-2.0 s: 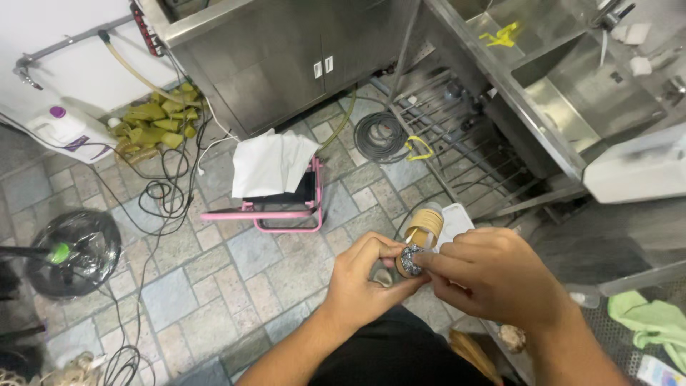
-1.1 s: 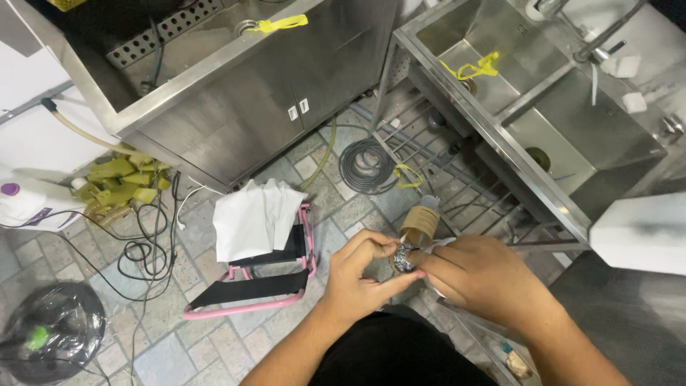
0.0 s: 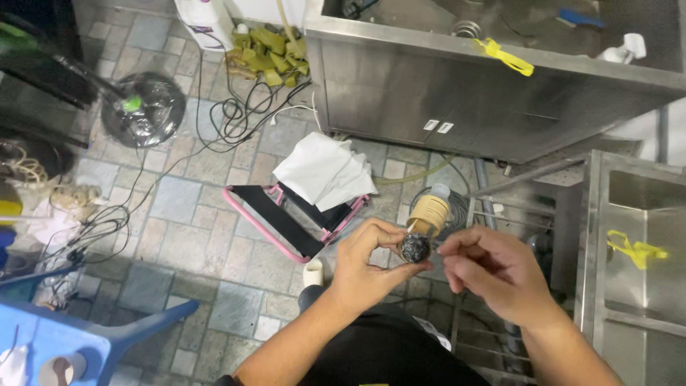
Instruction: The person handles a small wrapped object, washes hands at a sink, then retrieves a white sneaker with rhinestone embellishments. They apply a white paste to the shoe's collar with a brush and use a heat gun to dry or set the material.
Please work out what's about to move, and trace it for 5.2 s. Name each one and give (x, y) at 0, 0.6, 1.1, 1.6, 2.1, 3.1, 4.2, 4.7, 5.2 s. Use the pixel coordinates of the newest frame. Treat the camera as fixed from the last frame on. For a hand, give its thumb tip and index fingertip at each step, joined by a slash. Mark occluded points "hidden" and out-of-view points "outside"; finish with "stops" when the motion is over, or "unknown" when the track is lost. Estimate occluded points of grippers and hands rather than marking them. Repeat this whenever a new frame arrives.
small foil-topped bottle with tan cap: (422, 231) (285, 241) (232, 268) (235, 271) (245, 267) (252, 258) (255, 252) (252, 245) (245, 240)
left hand: (424, 263)/(400, 236) (269, 286)/(237, 261) (203, 320)/(150, 308) (197, 331)/(160, 309) (205, 326)/(172, 309) (227, 312)/(175, 307) (233, 302)/(200, 285) (238, 292)/(201, 275) (232, 285)/(201, 268)
right hand: (453, 258)/(443, 249) (282, 266)/(275, 267) (194, 315)/(185, 300) (248, 282)/(233, 282) (234, 300)/(227, 289) (247, 308)/(235, 281) (307, 254)/(260, 261) (264, 283)/(272, 279) (283, 246)/(277, 258)

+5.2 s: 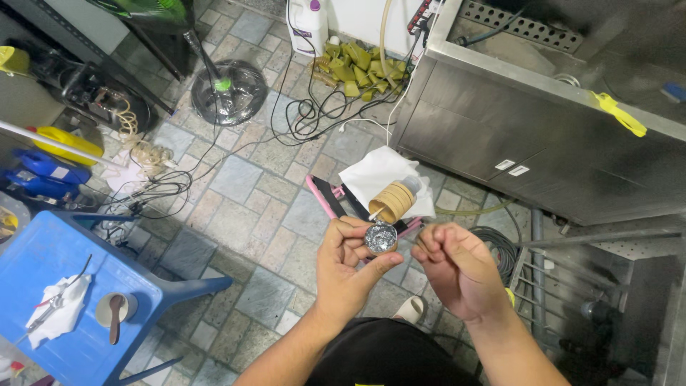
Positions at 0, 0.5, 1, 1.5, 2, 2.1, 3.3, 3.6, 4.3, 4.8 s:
small foil-topped bottle with tan cap: (386, 221) (381, 219) (383, 220) (416, 242) (469, 301) (479, 345) outside outside hidden hidden
left hand: (395, 258)/(369, 233) (387, 256)/(362, 232) (389, 259)/(364, 233) (408, 279)/(394, 243) (470, 329)/(478, 300) (478, 372)/(492, 347) outside outside (637, 278)/(630, 297) outside
right hand: (451, 233)/(442, 243) (458, 250)/(427, 238) (455, 252)/(430, 241) (454, 243)/(435, 211) (487, 326)/(504, 294) (493, 373)/(526, 350) outside outside outside outside

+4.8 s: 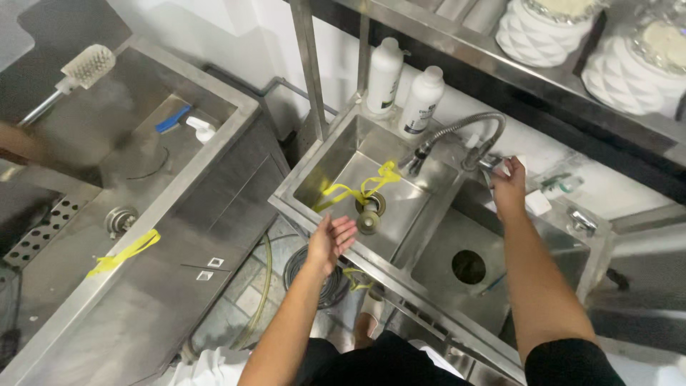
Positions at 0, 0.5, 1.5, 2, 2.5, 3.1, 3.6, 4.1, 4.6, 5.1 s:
chrome faucet lever: (501, 172) (498, 196) stops
left hand: (328, 208)/(353, 211) (371, 175)/(389, 181) (401, 171)/(405, 167) (397, 169)/(411, 167) (407, 179)/(406, 167) (394, 163)/(406, 173) (366, 172)/(365, 190) (402, 165)/(412, 167) (423, 172)/(425, 180) (398, 169)/(403, 184)
right hand: (490, 169)/(513, 139) (463, 180)/(478, 165) (390, 172)/(377, 176) (401, 167)/(400, 165) (402, 166)/(397, 164) (420, 186)/(413, 185) (394, 154)/(397, 172) (419, 171)/(389, 168) (416, 170)/(404, 167) (404, 174)/(402, 181)

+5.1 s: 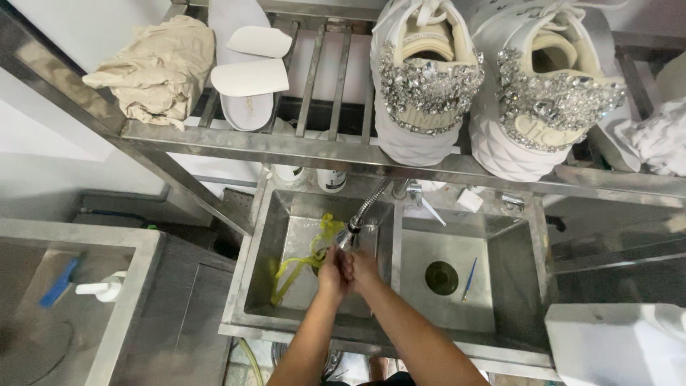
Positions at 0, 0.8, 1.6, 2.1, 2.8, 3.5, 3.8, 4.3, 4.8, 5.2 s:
left hand: (333, 237)/(344, 252) (315, 245)/(317, 243) (325, 221)/(335, 233) (297, 261)/(304, 281) (335, 246)/(340, 241) (361, 247)/(367, 246) (345, 237)/(350, 227) (311, 231)/(331, 224) (326, 227)/(336, 227) (303, 275)/(292, 270)
right hand: (340, 241)/(342, 251) (338, 225)/(339, 231) (361, 251)/(357, 247) (336, 228)/(333, 232) (403, 230)/(384, 244) (381, 238)/(356, 242) (360, 229)/(343, 237) (325, 231)/(324, 238) (397, 271)/(387, 246) (390, 271)/(381, 251)

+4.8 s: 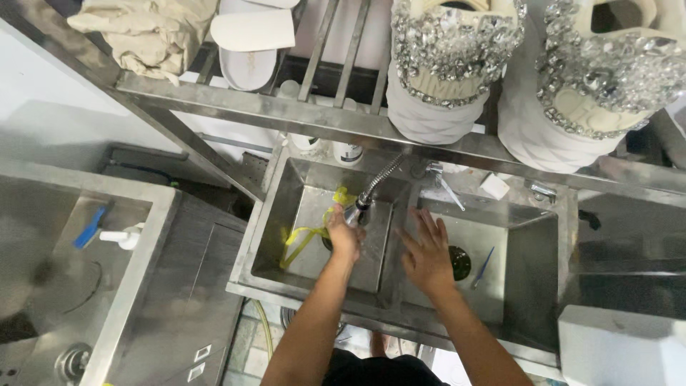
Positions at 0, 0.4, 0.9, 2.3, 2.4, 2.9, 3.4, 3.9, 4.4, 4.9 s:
chrome faucet lever: (450, 192) (450, 192) (433, 178) (451, 195) stops
white rhinestone sneaker: (584, 75) (584, 75) (584, 75) (584, 75) (584, 75) (584, 75) (604, 51) (633, 123) stops
white rhinestone sneaker: (448, 64) (448, 64) (448, 64) (448, 64) (448, 64) (448, 64) (457, 30) (398, 84) (405, 92) (381, 93)
left hand: (338, 199)/(348, 201) (309, 245)/(299, 239) (267, 296)/(255, 276) unknown
right hand: (405, 252)/(397, 225) (398, 251)/(392, 229) (427, 191)/(430, 175) (406, 385)/(410, 374) (410, 385)/(414, 373) (501, 261)/(529, 252) (495, 129)/(613, 104) (528, 172)/(640, 170) (498, 211)/(606, 211) (494, 210)/(585, 194)

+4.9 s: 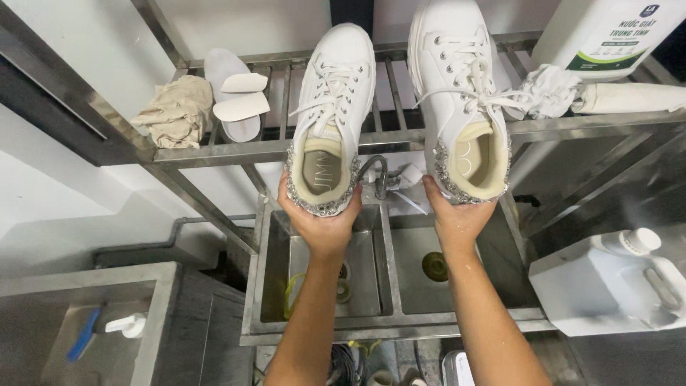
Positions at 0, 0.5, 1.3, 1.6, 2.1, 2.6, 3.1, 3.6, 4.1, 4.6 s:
white rhinestone sneaker: (461, 102) (541, 159) outside hidden hidden hidden hidden hidden outside outside
white rhinestone sneaker: (331, 118) (345, 107) hidden hidden hidden hidden hidden hidden hidden hidden
left hand: (358, 190)/(289, 171) (366, 158)/(303, 141) unknown
right hand: (425, 181)/(472, 155) (521, 257)/(542, 208) outside unknown

